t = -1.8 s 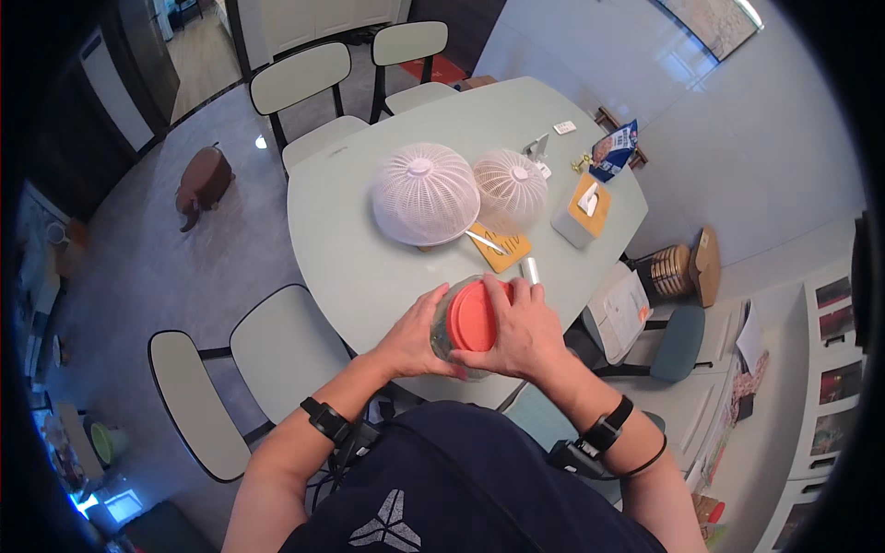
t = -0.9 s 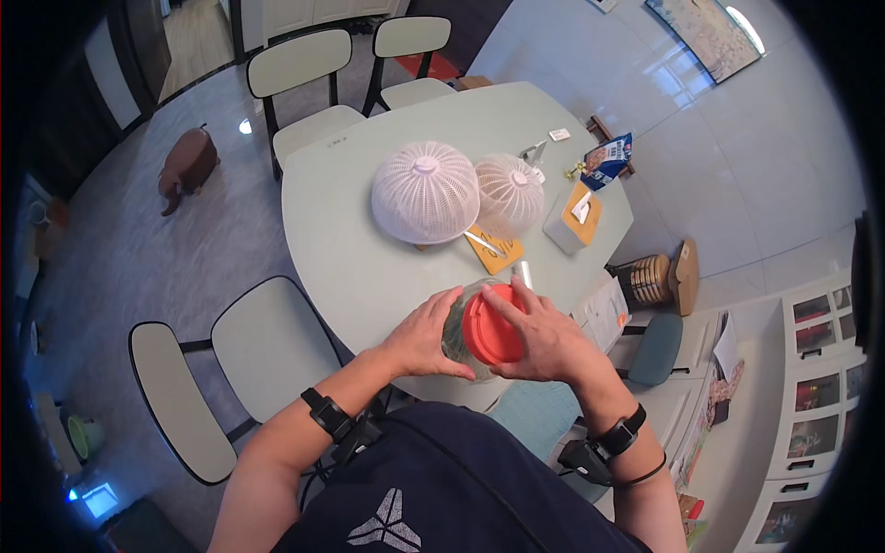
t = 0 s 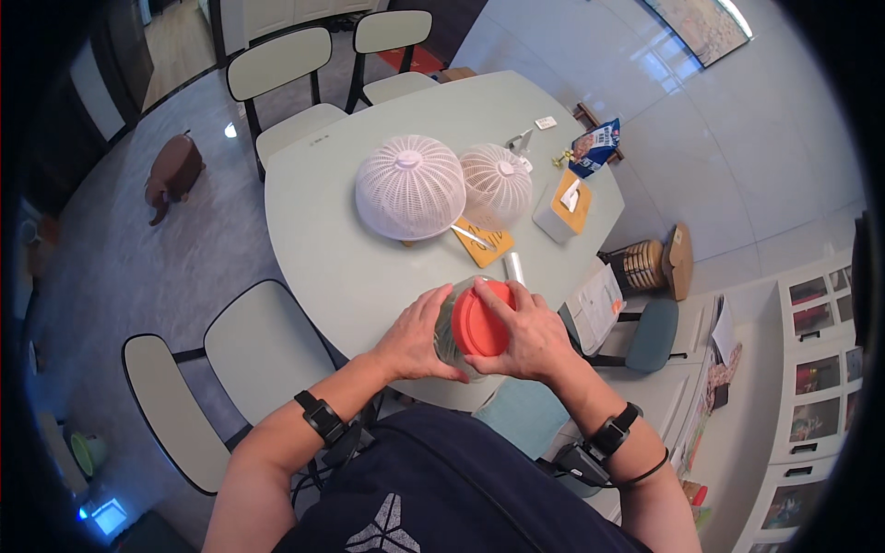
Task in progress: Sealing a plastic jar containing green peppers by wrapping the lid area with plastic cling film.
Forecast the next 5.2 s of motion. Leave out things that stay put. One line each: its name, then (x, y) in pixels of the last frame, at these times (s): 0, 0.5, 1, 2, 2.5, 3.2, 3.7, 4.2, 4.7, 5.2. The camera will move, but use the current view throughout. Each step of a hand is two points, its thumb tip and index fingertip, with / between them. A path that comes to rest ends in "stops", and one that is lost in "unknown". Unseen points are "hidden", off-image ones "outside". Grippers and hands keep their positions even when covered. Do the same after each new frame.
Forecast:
clear plastic jar of green peppers with red lid: (470, 324) (474, 323) (545, 321) (592, 338) (552, 327) (590, 314) (567, 317) (550, 323) (584, 331) (585, 332)
left hand: (463, 378)/(448, 285) (465, 374)/(448, 277) (425, 291)/(430, 282) (505, 342)/(497, 258) (478, 322)/(466, 246) (483, 308)/(480, 199) (462, 298)/(458, 248) (441, 289)/(460, 267) (534, 403)/(460, 230) (464, 443)/(431, 221)
right hand: (473, 365)/(481, 283) (471, 354)/(488, 279) (636, 339)/(630, 296) (674, 360)/(656, 289) (651, 315)/(618, 283) (672, 336)/(645, 279) (657, 335)/(630, 278) (651, 314)/(618, 284) (678, 329)/(642, 277) (668, 318)/(646, 273)

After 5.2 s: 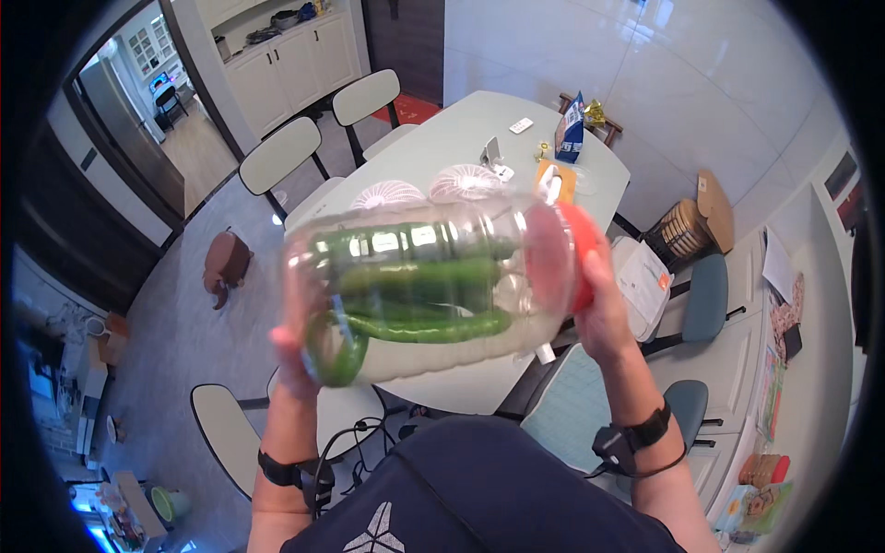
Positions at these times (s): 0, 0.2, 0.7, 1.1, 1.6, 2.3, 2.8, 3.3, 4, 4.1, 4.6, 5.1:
clear plastic jar of green peppers with red lid: (438, 286) (442, 298) (440, 303) (434, 283) (439, 268) (436, 294) (443, 302) (440, 300) (461, 264) (459, 264) (461, 283) (455, 296)
left hand: (266, 345)/(302, 240) (298, 328)/(332, 250) (309, 300)/(351, 263) (265, 308)/(326, 237) (249, 281)/(316, 228) (280, 304)/(327, 238) (303, 287)/(348, 266) (294, 274)/(355, 256) (273, 349)/(296, 211) (275, 318)/(323, 206) (294, 320)/(343, 235) (295, 333)/(344, 265)
right hand: (586, 253)/(565, 219) (576, 260)/(558, 229) (564, 265)/(539, 249) (590, 247)/(555, 222) (607, 248)/(566, 203) (584, 253)/(547, 225) (567, 275)/(543, 244) (569, 283)/(553, 231) (625, 265)/(575, 222) (619, 256)/(572, 223) (605, 275)/(570, 236) (594, 287)/(567, 245)

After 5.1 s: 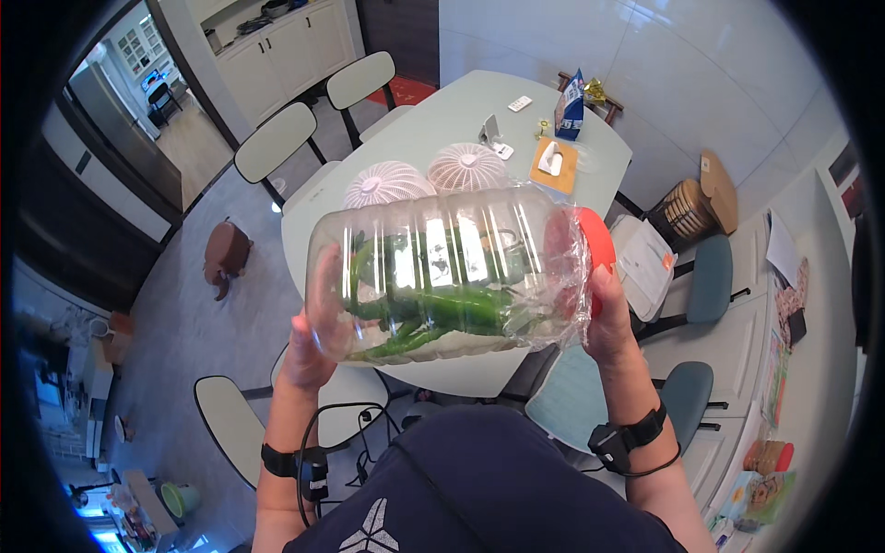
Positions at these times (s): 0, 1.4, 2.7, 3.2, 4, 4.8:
clear plastic jar of green peppers with red lid: (454, 276) (460, 285) (466, 304) (459, 287) (445, 308) (464, 278)
left hand: (286, 321)/(338, 248) (324, 277)/(355, 234) (278, 339)/(309, 248) (264, 349)/(304, 215) (306, 290)/(327, 243) (322, 233)/(369, 205)
right hand: (600, 265)/(570, 221) (600, 255)/(558, 232) (638, 288)/(581, 241) (642, 273)/(579, 220) (575, 287)/(528, 268) (580, 291)/(539, 276)

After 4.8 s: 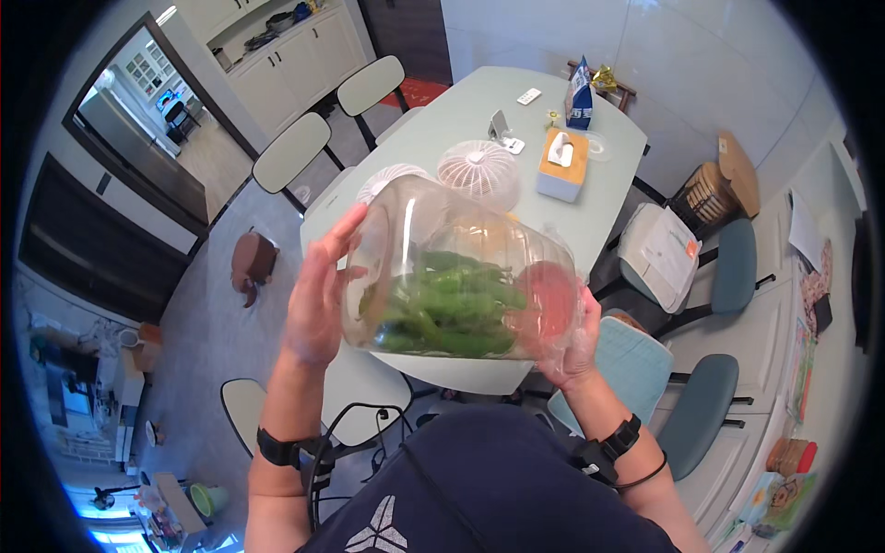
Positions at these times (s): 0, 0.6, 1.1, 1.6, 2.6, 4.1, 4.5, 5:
clear plastic jar of green peppers with red lid: (456, 276) (449, 287) (450, 286) (449, 282) (457, 302) (464, 314) (459, 316) (456, 321)
left hand: (309, 242)/(360, 212) (330, 246)/(373, 244) (346, 245)/(381, 246) (347, 245)/(381, 250) (360, 269)/(390, 267) (359, 264)/(400, 268) (354, 265)/(395, 274) (355, 279)/(395, 286)
right hand: (584, 285)/(541, 271) (567, 278)/(531, 279) (565, 275)/(524, 282) (569, 271)/(525, 283) (571, 274)/(529, 304) (583, 279)/(545, 296) (573, 301)/(546, 299) (552, 287)/(529, 305)

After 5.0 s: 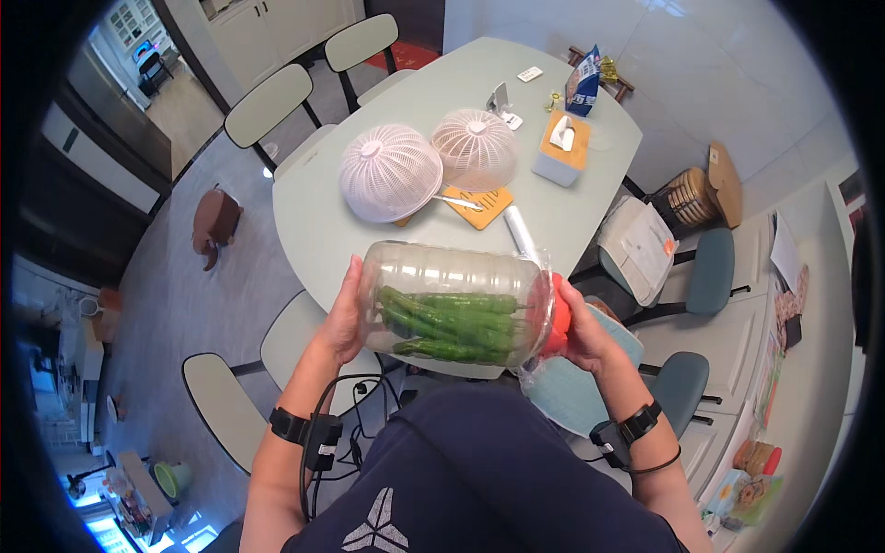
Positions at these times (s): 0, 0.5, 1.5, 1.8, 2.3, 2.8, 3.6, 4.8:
clear plastic jar of green peppers with red lid: (459, 306) (450, 262) (451, 266) (446, 297) (436, 274) (432, 278) (458, 280) (477, 218)
left hand: (352, 252)/(388, 261) (275, 243)/(334, 192) (222, 283)/(294, 206) (308, 263)/(359, 253) (245, 262)/(315, 229) (238, 281)/(303, 229) (355, 223)/(374, 209) (255, 219)/(289, 155)
right hand: (565, 277)/(530, 291) (587, 263)/(546, 248) (604, 287)/(565, 219) (555, 277)/(524, 277) (583, 262)/(537, 226) (583, 279)/(539, 230) (569, 276)/(533, 263) (658, 207)/(603, 165)

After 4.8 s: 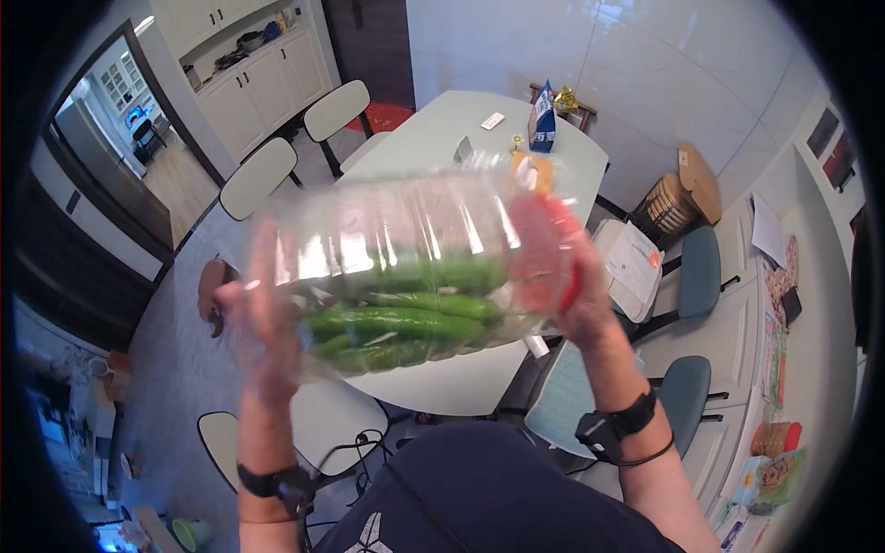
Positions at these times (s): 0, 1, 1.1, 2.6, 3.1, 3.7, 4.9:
clear plastic jar of green peppers with red lid: (418, 271) (374, 268) (369, 273) (420, 260) (238, 165) (243, 173) (445, 316)
left hand: (252, 286)/(274, 235) (182, 321)/(227, 241) (172, 329)/(221, 240) (300, 316)/(356, 281) (217, 256)/(310, 183) (214, 262)/(284, 198) (329, 311)/(374, 298)
right hand: (578, 230)/(534, 202) (572, 237)/(517, 190) (582, 236)/(521, 183) (603, 191)/(534, 138) (638, 233)/(599, 219) (616, 252)/(601, 250) (565, 257)/(542, 244)

